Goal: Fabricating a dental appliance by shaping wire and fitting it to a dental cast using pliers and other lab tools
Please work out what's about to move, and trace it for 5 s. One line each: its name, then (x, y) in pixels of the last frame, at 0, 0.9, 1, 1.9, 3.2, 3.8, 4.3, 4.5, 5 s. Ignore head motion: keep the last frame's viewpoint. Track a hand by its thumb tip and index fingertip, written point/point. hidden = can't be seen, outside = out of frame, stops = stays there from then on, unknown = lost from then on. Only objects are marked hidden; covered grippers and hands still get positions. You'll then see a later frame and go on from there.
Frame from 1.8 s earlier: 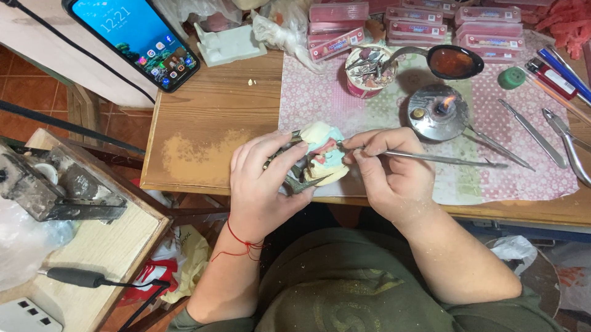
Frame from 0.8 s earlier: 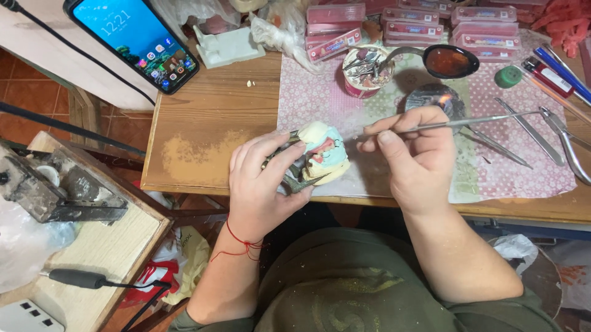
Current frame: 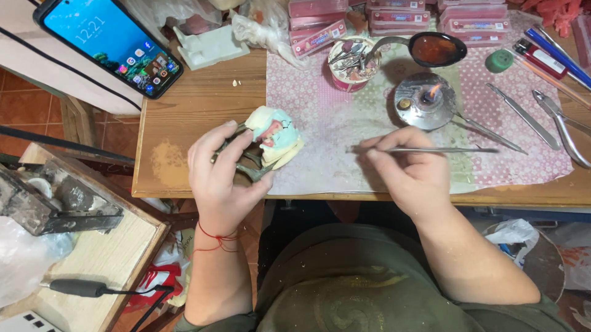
dental casts on hinged metal articulator: (263, 144) (263, 145) (267, 146) (270, 154) (325, 203) (346, 181) stops
long double-ended metal wax carver: (423, 149) (518, 134) (554, 79) outside (507, 114) stops
left hand: (271, 162)/(250, 134) (270, 166)/(250, 135) (272, 168)/(250, 136) (283, 177)/(249, 131) (335, 213)/(306, 154) (336, 191)/(313, 142) (337, 192)/(313, 142) (336, 190)/(309, 147) (341, 191)/(308, 147)
right hand: (368, 151)/(380, 152) (457, 116)/(474, 123) (496, 75)/(534, 72) (558, 46)/outside (337, 202)/(344, 150) (342, 195)/(353, 144) (343, 200)/(361, 147) (343, 202)/(361, 151) (344, 204)/(359, 155)

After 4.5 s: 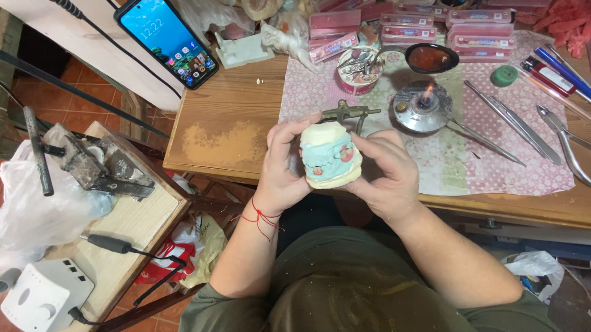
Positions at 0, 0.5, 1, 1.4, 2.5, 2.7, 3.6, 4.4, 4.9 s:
dental casts on hinged metal articulator: (331, 149) (331, 151) (324, 145) (315, 161) (295, 143) (305, 147) (310, 131) stops
long double-ended metal wax carver: (503, 119) (503, 119) (503, 119) (503, 119) (503, 119) (503, 119) (515, 123) (420, 190) (403, 198)
left hand: (331, 172)/(308, 127) (336, 174)/(309, 130) (321, 166)/(305, 134) (297, 164)/(296, 134) (313, 112)/(314, 101) (327, 131)/(325, 127) (304, 144)/(299, 97) (360, 159)/(356, 135) (353, 152)/(359, 136)
right hand: (333, 179)/(353, 136) (333, 181)/(350, 139) (314, 185)/(338, 129) (315, 203)/(329, 142) (323, 197)/(320, 164) (378, 178)/(377, 173) (533, 149)/(535, 136) (379, 168)/(396, 171) (371, 173)/(383, 177)

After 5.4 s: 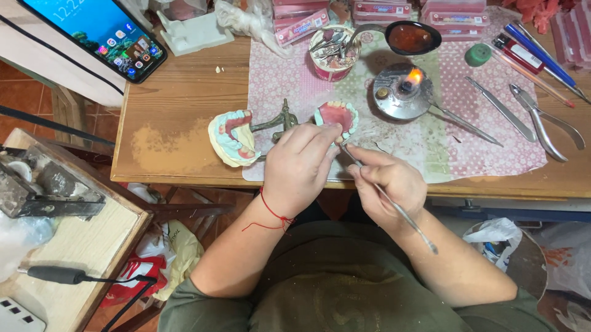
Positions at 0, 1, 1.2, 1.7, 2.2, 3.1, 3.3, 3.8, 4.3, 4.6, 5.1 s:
long double-ended metal wax carver: (388, 197) (413, 182) (430, 187) (491, 94) (488, 108) stops
small ivory artificial tooth: (338, 139) (339, 136) (332, 139) (331, 169) (359, 184) (356, 182) (354, 181) (347, 186) (354, 190) (309, 172) (245, 146)
left hand: (335, 144)/(341, 130) (337, 143)/(338, 131) (331, 145)/(330, 133) (339, 176)/(334, 162) (359, 188)/(361, 180) (358, 185)/(356, 183) (359, 187)/(359, 185) (352, 191)/(353, 185) (360, 203)/(358, 198) (282, 199)/(272, 195) (180, 132)/(175, 141)
right hand: (357, 167)/(354, 153) (376, 154)/(384, 160) (401, 157)/(394, 164) (509, 110)/(514, 116) (360, 188)/(354, 186) (356, 182)/(359, 188) (357, 181)/(360, 187) (361, 187)/(360, 195) (362, 194)/(360, 196) (494, 67)/(479, 85) (449, 8)/(467, 11)

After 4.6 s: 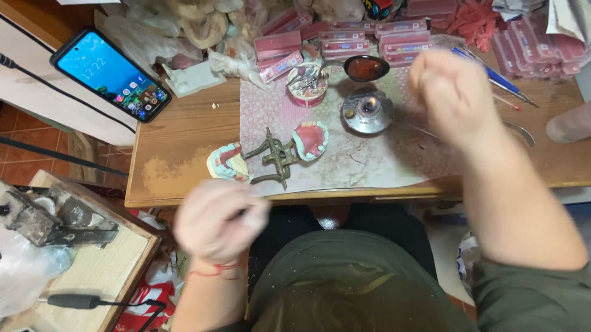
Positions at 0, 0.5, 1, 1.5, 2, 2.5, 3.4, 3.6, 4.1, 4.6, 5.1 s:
flat-handled metal scalpel: (463, 119) (463, 119) (463, 119) (463, 119) (463, 119) (463, 119) (463, 119) (463, 119) (463, 119) (455, 114) (467, 138)
translucent plastic torch bottle with nozzle: (570, 124) (570, 124) (570, 124) outside (359, 165) (351, 159) (388, 154) (521, 135) (583, 140) stops
small ivory artificial tooth: (297, 184) (241, 167) (191, 151) stops
left hand: (265, 202)/(257, 200) (183, 158)/(179, 167) (186, 155)/(179, 145) (266, 194)/(232, 142) (264, 193)/(223, 147) (264, 193)/(223, 146) (263, 197)/(224, 147) (262, 200)/(228, 153) (266, 200)/(220, 151) (271, 199)/(211, 155) (273, 200)/(210, 161)
right hand: (428, 83)/(420, 98) (395, 40)/(407, 42) (584, 125)/outside (573, 125)/outside (343, 185)/(361, 145) (331, 175)/(348, 140) (373, 167)/(392, 133) (503, 140)/(547, 125) outside (475, 132)/(478, 127) (466, 144)/(459, 121)

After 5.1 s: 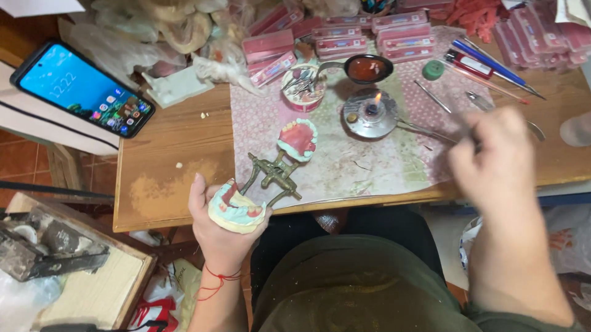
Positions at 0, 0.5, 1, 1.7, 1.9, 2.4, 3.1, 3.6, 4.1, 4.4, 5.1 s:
flat-handled metal scalpel: (471, 136) (333, 153) (329, 153) (325, 149) (325, 149) (325, 147) (336, 145) stops
left hand: (269, 213)/(198, 178) (266, 209)/(205, 181) (266, 209)/(209, 182) (266, 207)/(203, 179) (266, 208)/(204, 180) (267, 208)/(205, 180) (265, 211)/(204, 181) (266, 208)/(205, 176) (265, 208)/(203, 173) (262, 207)/(204, 172) (263, 211)/(206, 176)
right hand: (470, 143)/(461, 118) (335, 158)/(338, 150) (335, 156)/(335, 156) (329, 154)/(331, 152) (329, 153)/(331, 151) (327, 150)/(330, 149) (336, 147)/(341, 144) (332, 153)/(337, 153) (329, 149)/(336, 151) (328, 149)/(337, 152) (334, 149)/(341, 151)

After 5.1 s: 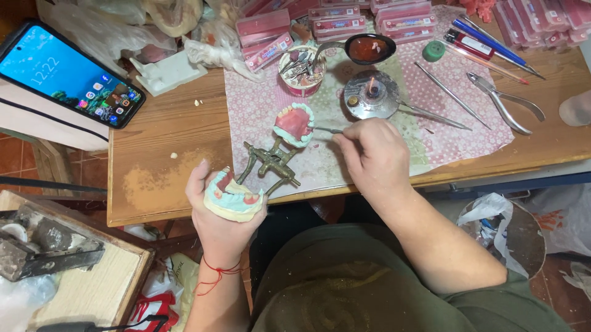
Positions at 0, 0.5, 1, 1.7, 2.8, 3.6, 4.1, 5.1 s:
dental casts on hinged metal articulator: (271, 162) (273, 160) (271, 157) (269, 158) (271, 157) (270, 157) (270, 157) (246, 146)
flat-handled metal scalpel: (338, 132) (345, 142) (335, 135) (322, 127) (319, 131) (317, 136) (357, 131) (438, 122)
left hand: (265, 201)/(205, 166) (264, 201)/(208, 168) (261, 195)/(209, 171) (261, 197)/(212, 175) (263, 199)/(215, 176) (262, 199)/(213, 174) (258, 200)/(212, 173) (233, 182)/(168, 151)
right hand: (338, 134)/(345, 136) (350, 148)/(343, 140) (357, 153)/(339, 131) (309, 142)/(336, 139) (311, 140)/(334, 148) (308, 138)/(329, 156) (333, 140)/(357, 157) (459, 127)/(441, 116)

